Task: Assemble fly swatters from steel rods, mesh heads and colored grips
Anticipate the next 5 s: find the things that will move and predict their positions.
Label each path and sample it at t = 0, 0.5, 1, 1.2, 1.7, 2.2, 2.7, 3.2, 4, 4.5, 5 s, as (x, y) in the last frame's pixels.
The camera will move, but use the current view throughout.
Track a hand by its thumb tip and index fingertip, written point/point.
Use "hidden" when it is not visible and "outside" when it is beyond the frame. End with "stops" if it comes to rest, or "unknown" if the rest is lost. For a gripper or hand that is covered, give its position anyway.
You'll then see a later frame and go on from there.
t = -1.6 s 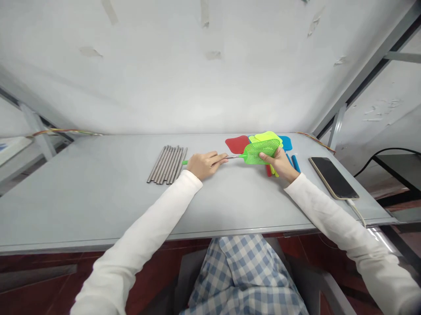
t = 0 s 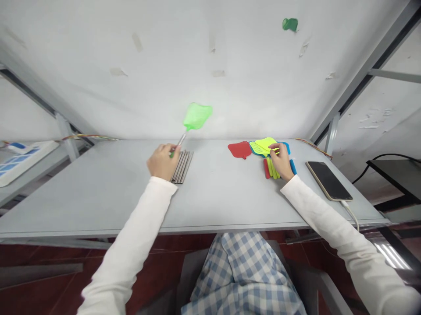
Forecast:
green fly swatter: (189, 126) (151, 155) (150, 159) stops
steel rod: hidden hidden hidden (196, 155) (207, 159) (228, 159) (222, 156) stops
red grip: (266, 169) hidden hidden hidden (267, 165) (249, 168) (252, 158) stops
left hand: (179, 148)/(178, 150) (147, 167)/(140, 165) (193, 165)/(190, 160) (201, 167)/(201, 162) (204, 165)/(204, 161) (230, 157)/(230, 157) (221, 155)/(220, 154) stops
right hand: (273, 150)/(271, 148) (259, 163)/(264, 154) (260, 163)/(263, 158) (259, 164)/(262, 158) (264, 163)/(270, 161) (251, 173)/(255, 168) (258, 159)/(256, 158) stops

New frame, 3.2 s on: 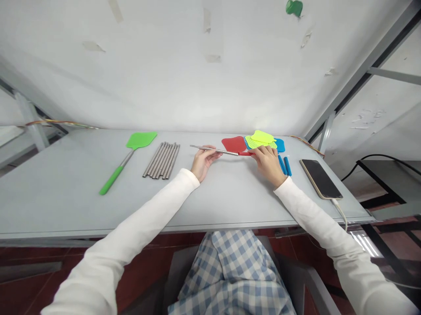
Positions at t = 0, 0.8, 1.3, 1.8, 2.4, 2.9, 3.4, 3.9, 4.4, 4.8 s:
steel rod: (214, 151) (214, 151) (215, 151) (214, 151) (214, 153) (195, 133) (226, 149) (227, 156) (228, 160) (227, 152)
red grip: (247, 154) (247, 154) (247, 154) (246, 155) (240, 160) (213, 155) (204, 154) (205, 155) (210, 156) (208, 151)
red mesh head: (234, 144) (234, 144) (234, 144) (234, 144) (234, 144) (233, 145) (235, 162) (236, 165) (236, 164) (239, 161)
left hand: (216, 151)/(214, 149) (215, 151)/(214, 149) (216, 151)/(215, 149) (215, 151)/(213, 149) (229, 158)/(231, 155) (206, 136)/(209, 146) (215, 154)/(216, 156) (212, 158)/(215, 155) (212, 158)/(215, 156) (210, 153)/(214, 151)
right hand: (253, 154)/(249, 152) (253, 155)/(249, 152) (251, 155)/(248, 153) (252, 155)/(249, 152) (242, 162)/(241, 159) (241, 159)/(237, 151) (235, 179)/(238, 154) (235, 180)/(237, 157) (234, 180)/(238, 153) (235, 172)/(243, 154)

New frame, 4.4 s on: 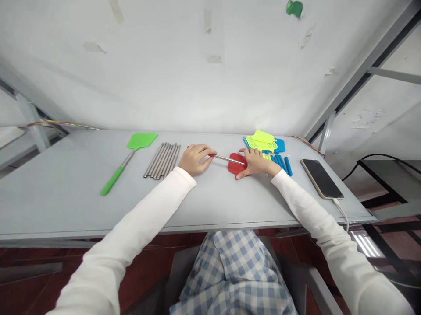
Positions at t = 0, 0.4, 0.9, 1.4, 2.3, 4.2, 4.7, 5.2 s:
steel rod: (229, 160) (228, 152) (221, 143) (222, 144) (221, 145) (125, 138) (103, 159) (106, 159)
red grip: (211, 156) (210, 151) (202, 145) (202, 146) (201, 147) (97, 179) (64, 193) (86, 183)
red mesh head: (237, 164) (240, 161) (256, 142) (257, 143) (255, 144) (148, 106) (122, 142) (124, 140)
left hand: (213, 158)/(216, 156) (211, 153)/(215, 151) (205, 147)/(207, 143) (206, 148)/(208, 144) (205, 148)/(207, 144) (114, 145)/(128, 151) (99, 158)/(94, 162) (166, 163)/(163, 161)
right hand: (236, 180)/(239, 153) (236, 172)/(244, 154) (256, 142)/(255, 139) (256, 143)/(254, 141) (255, 145)/(252, 141) (251, 150)/(248, 146) (258, 151)/(253, 151) (255, 155)/(250, 155)

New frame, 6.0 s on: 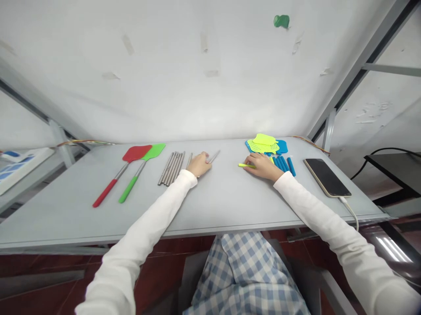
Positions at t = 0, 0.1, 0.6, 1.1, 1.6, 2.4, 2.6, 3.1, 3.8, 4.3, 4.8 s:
steel rod: (213, 157) (219, 163) (214, 156) (215, 156) (216, 158) (214, 138) (230, 149) (229, 154) (228, 152) (225, 158) (227, 159)
yellow grip: (245, 165) (245, 165) (241, 165) (241, 165) (240, 165) (210, 166) (212, 160) (212, 162) (211, 162) (202, 164) (184, 167)
yellow mesh head: (264, 139) (264, 139) (264, 139) (264, 139) (264, 139) (263, 144) (261, 145) (257, 138) (254, 140) (254, 150) (255, 153)
left hand: (209, 166)/(210, 159) (219, 164)/(219, 159) (216, 157)/(214, 154) (218, 157)/(216, 155) (229, 163)/(230, 161) (214, 148)/(220, 147) (222, 157)/(224, 153) (220, 160)/(222, 155) (219, 159)/(221, 155) (213, 160)/(214, 157) (216, 163)/(219, 159)
right hand: (244, 167)/(246, 166) (244, 167)/(246, 166) (240, 167)/(242, 165) (240, 166)/(241, 165) (239, 165)/(238, 164) (256, 156)/(262, 149) (263, 147)/(262, 145) (261, 144)/(262, 143) (258, 147)/(259, 142) (256, 157)/(252, 145) (253, 157)/(252, 148)

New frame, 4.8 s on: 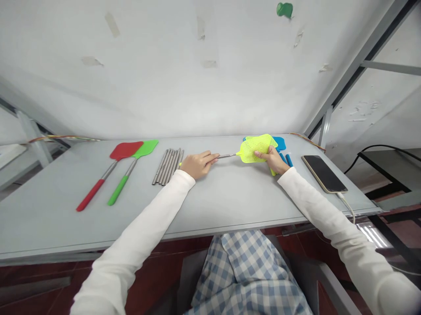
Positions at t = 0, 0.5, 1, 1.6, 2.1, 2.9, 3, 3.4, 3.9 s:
steel rod: (226, 156) (224, 161) (227, 159) (165, 147) (140, 165) (144, 164) stops
yellow grip: (181, 164) (181, 175) (211, 164) (152, 163) (145, 172) (135, 185) stops
yellow mesh head: (255, 150) (243, 154) (257, 149) (188, 114) (150, 147) stops
steel rod: hidden hidden hidden hidden (178, 165) (186, 155) (191, 155) (210, 154) (214, 143)
yellow grip: hidden hidden hidden hidden hidden (267, 174) (260, 174) (250, 168) (250, 160)
left hand: (215, 160)/(217, 156) (227, 164)/(228, 160) (216, 165)/(215, 163) (162, 158)/(157, 150) (140, 177)/(140, 170) (191, 167)/(192, 164) (196, 166)/(197, 162) (208, 163)/(209, 159) (213, 147)/(216, 146)
right hand: (254, 153)/(251, 144) (242, 160)/(241, 152) (256, 152)/(254, 143) (256, 148)/(250, 149) (251, 155)/(247, 158) (255, 158)/(251, 158) (249, 162)/(244, 160) (245, 169)/(244, 159) (252, 162)/(251, 159)

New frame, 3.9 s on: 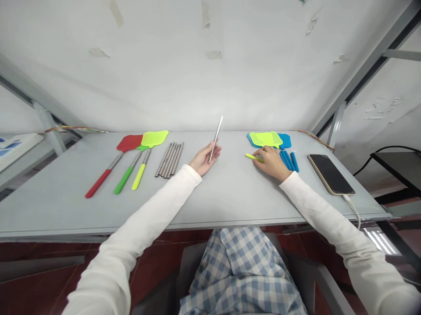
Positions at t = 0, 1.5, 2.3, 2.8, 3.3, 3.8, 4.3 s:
steel rod: (216, 138) (214, 151) (203, 132) (237, 157) (235, 151) stops
yellow grip: (252, 157) (239, 158) (212, 161) (218, 162) (216, 158) stops
yellow mesh head: (264, 139) (264, 139) (258, 150) (265, 143) (255, 133) (264, 136) (265, 136)
left hand: (214, 142)/(218, 141) (232, 156)/(232, 153) (209, 136)/(213, 146) (228, 162)/(226, 159) (224, 157)/(222, 155) (224, 156)/(223, 153) (224, 156)/(224, 152)
right hand: (254, 159)/(253, 157) (249, 154)/(242, 152) (253, 156)/(258, 145) (280, 132)/(277, 134) (258, 147)/(262, 139) (256, 149)/(258, 139) (256, 149)/(258, 139)

